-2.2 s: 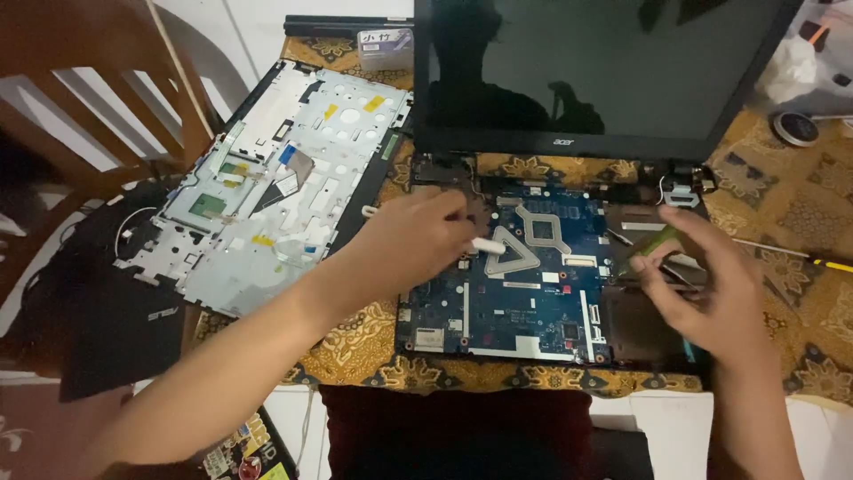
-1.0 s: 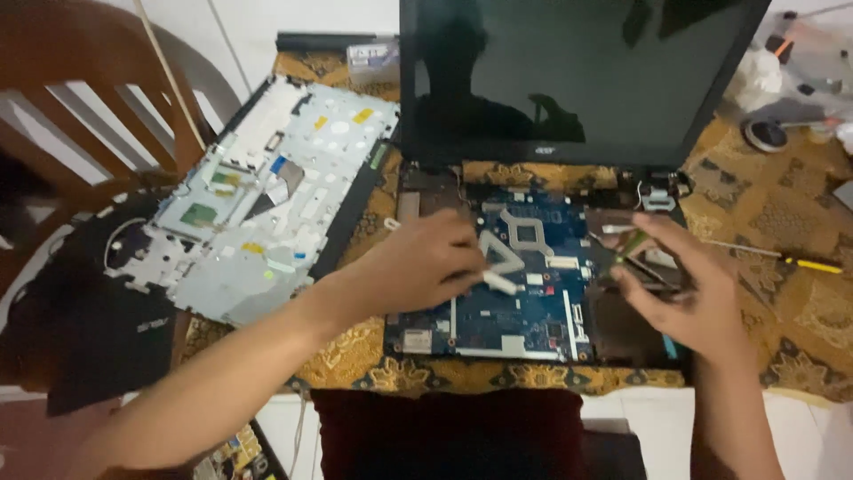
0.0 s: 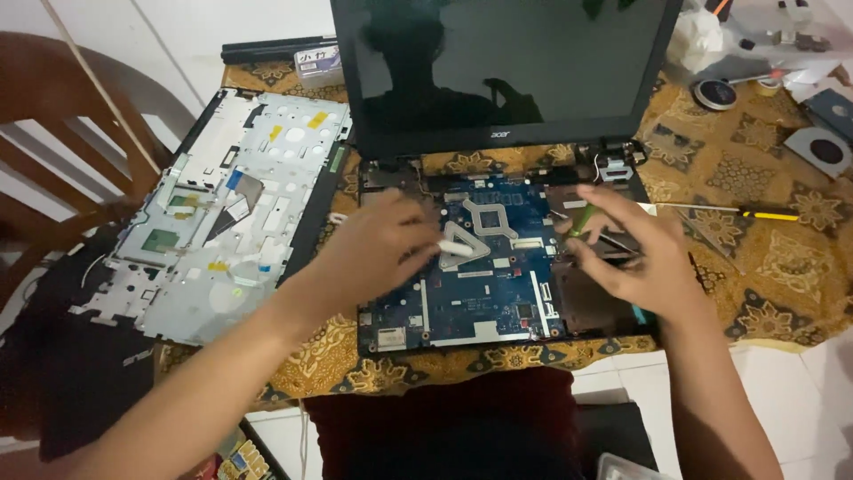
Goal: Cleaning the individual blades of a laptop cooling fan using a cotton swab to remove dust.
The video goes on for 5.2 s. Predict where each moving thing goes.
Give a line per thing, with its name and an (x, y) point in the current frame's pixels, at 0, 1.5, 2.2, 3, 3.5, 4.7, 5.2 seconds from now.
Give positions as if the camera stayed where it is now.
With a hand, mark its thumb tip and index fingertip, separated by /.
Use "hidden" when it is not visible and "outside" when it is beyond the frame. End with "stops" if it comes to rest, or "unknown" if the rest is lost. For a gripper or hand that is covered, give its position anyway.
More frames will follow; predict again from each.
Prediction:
white toothbrush: (444, 245) (427, 225) (435, 234) (434, 233) (432, 231) (422, 223) (422, 222)
left hand: (435, 250)/(442, 238) (421, 230)/(426, 211) (426, 238)/(435, 224) (429, 236)/(434, 224) (428, 233)/(432, 223) (416, 225)/(419, 213) (416, 221)/(424, 210)

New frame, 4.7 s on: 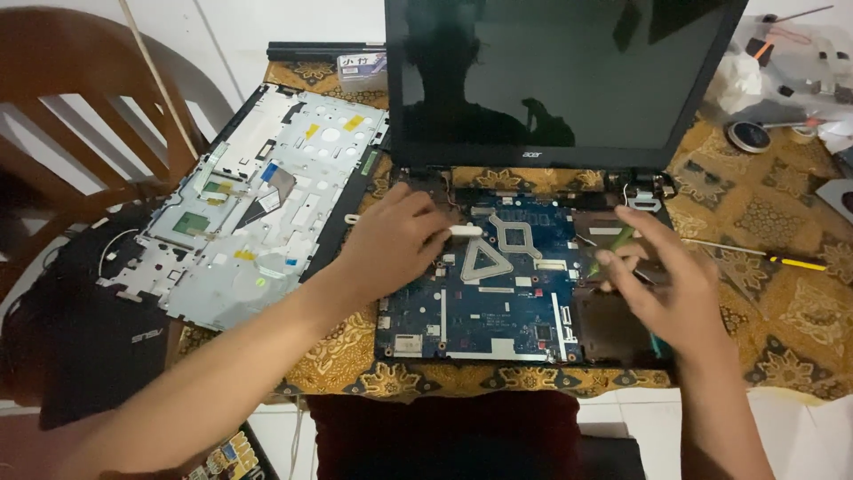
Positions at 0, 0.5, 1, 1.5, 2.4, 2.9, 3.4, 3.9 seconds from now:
white toothbrush: (452, 231) (452, 230) (486, 276) (498, 326) (465, 276) (453, 229) (456, 228) (447, 224)
green screwdriver: (614, 247) (615, 245) (607, 248) (605, 250) (711, 227) (778, 213) (815, 297) (817, 312)
left hand: (446, 232)/(450, 220) (447, 228)/(456, 218) (479, 266)/(478, 268) (491, 325)/(494, 322) (456, 280)/(460, 274) (446, 235)/(453, 222) (454, 236)/(460, 220) (443, 236)/(447, 214)
right hand: (604, 262)/(620, 215) (599, 265)/(617, 216) (591, 273)/(610, 217) (594, 272)/(607, 219) (609, 262)/(619, 213) (749, 210)/outside (794, 296)/outside (792, 314)/outside

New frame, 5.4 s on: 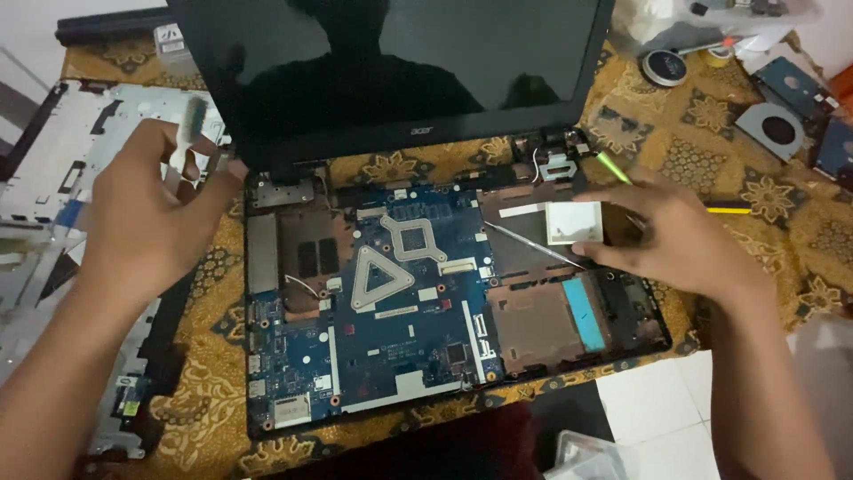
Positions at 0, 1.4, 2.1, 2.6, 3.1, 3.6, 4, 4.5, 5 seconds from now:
white toothbrush: (179, 157) (218, 194) (238, 207) (287, 234) (356, 244) (420, 187) (439, 198) stops
green screwdriver: (616, 171) (669, 147) (719, 118) (581, 148) (401, 186) (480, 146) hidden hidden hidden
small white plastic tray: (574, 223) (615, 190) (665, 155) stops
silver laptop cooling fan: (772, 131) (772, 131) (772, 131) (772, 131) (772, 131) (772, 131) (770, 126) (768, 122) (606, 168)
left hand: (234, 165)/(207, 162) (258, 204)/(227, 234) (234, 213)/(251, 223) (278, 255)/(305, 234) (312, 266)/(330, 243) (273, 250)/(272, 233) (288, 249)/(303, 229) (287, 244)/(296, 237) (229, 253)/(270, 257)
right hand: (579, 255)/(573, 201) (634, 211)/(626, 173) (666, 175)/(677, 134) (531, 171)/(536, 130) (412, 243)/(394, 236) (462, 205)/(457, 186) (723, 81)/(720, 83) (731, 132)/(779, 166) (660, 145)/(687, 78)

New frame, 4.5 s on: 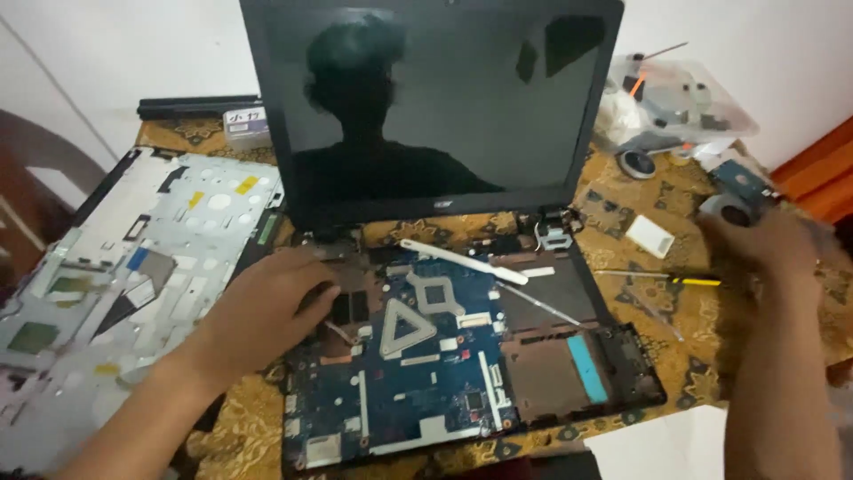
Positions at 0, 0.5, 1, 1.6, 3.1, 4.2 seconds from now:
white toothbrush: (467, 263) (467, 263) (449, 256) (428, 247) (314, 260) (420, 236)
green screwdriver: hidden hidden (415, 231) (457, 199) (431, 232) (403, 241)
silver laptop cooling fan: (728, 212) (598, 243) (384, 295) (396, 307) (408, 312) (408, 312)
left hand: (333, 292)/(338, 287) (296, 295)/(324, 301) (369, 335)/(367, 255) (368, 299)/(377, 268) (270, 260)/(275, 276) (400, 282)/(392, 282)
right hand: (698, 219)/(742, 248) (643, 226)/(658, 176) (400, 339)/(390, 249) (443, 260)/(437, 240) (443, 261)/(432, 257) (422, 250)/(427, 243)

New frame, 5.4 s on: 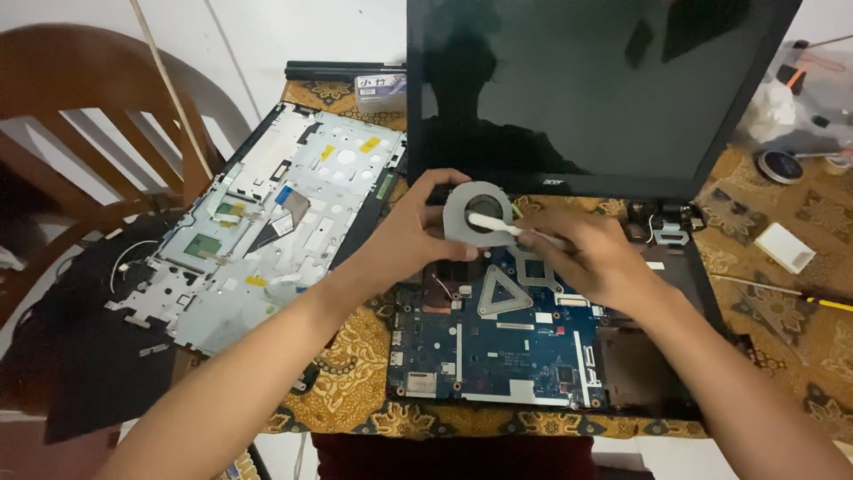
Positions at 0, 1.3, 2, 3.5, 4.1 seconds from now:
white toothbrush: (514, 232) (495, 256) (488, 252) (493, 239) (517, 220)
silver laptop cooling fan: (477, 215) (461, 233) stops
left hand: (475, 248)/(468, 181) (454, 185)/(493, 201) (451, 188)/(487, 208) (450, 191)/(483, 223) (450, 182)/(486, 226)
right hand: (532, 234)/(515, 219) (515, 260)/(493, 255) (507, 256)/(493, 250) (508, 244)/(498, 240) (528, 229)/(526, 227)

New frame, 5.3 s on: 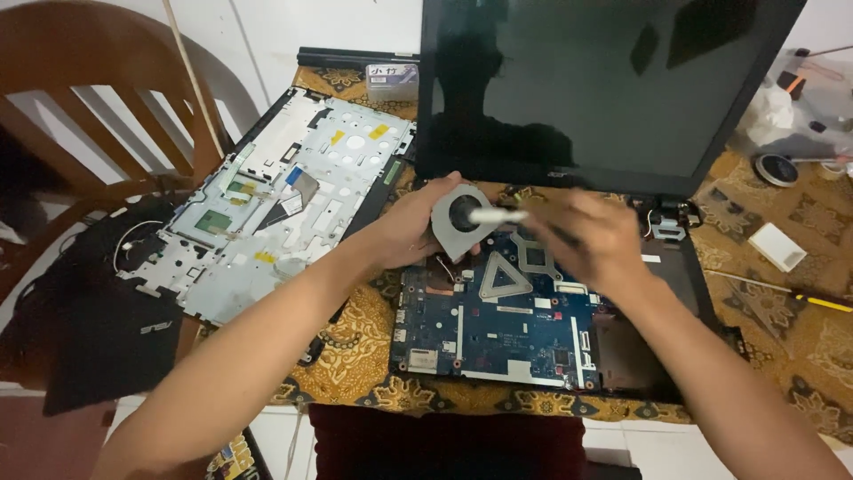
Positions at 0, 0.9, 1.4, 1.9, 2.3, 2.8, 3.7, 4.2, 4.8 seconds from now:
white toothbrush: (520, 216) (504, 221) (485, 255) (507, 223) (515, 206) (486, 249) (521, 202) (494, 232) (484, 250)
left hand: (457, 173)/(483, 202) (462, 174)/(487, 206) (459, 173)/(486, 201) (465, 172)/(492, 198) (467, 174)/(497, 211) (467, 170)/(493, 201) (464, 176)/(493, 198) (462, 170)/(496, 213) (478, 165)/(495, 197)
right hand: (530, 225)/(528, 221) (517, 230)/(514, 219) (497, 252)/(490, 241) (521, 229)/(518, 218) (528, 216)/(528, 202) (499, 249)/(495, 238) (530, 213)/(531, 197) (508, 241)/(504, 231) (495, 249)/(491, 240)

